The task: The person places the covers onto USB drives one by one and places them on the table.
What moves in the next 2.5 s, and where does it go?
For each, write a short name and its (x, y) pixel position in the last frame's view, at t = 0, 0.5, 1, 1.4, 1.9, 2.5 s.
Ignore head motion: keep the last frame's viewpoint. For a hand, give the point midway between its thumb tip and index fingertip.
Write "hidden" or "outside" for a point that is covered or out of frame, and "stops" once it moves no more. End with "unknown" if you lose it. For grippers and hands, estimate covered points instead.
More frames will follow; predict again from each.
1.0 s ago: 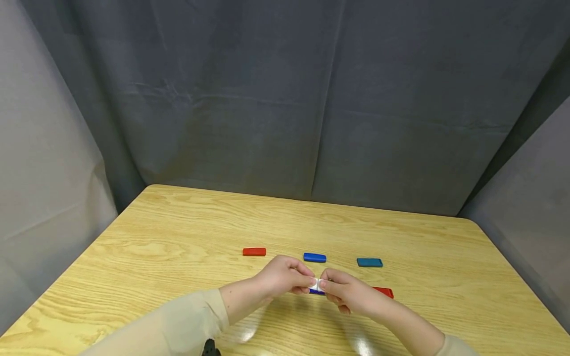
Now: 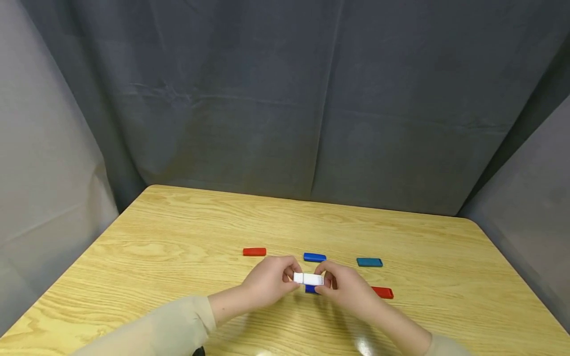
white USB drive: (313, 280) (292, 281) (279, 280) (263, 278) (254, 280) (254, 281)
white USB cap: (298, 278) (279, 278) (265, 279) (250, 278) (242, 279) (242, 280)
left hand: (307, 279) (288, 277) (275, 279) (260, 278) (252, 278) (253, 280)
right hand: (322, 280) (301, 277) (290, 281) (276, 278) (269, 280) (269, 281)

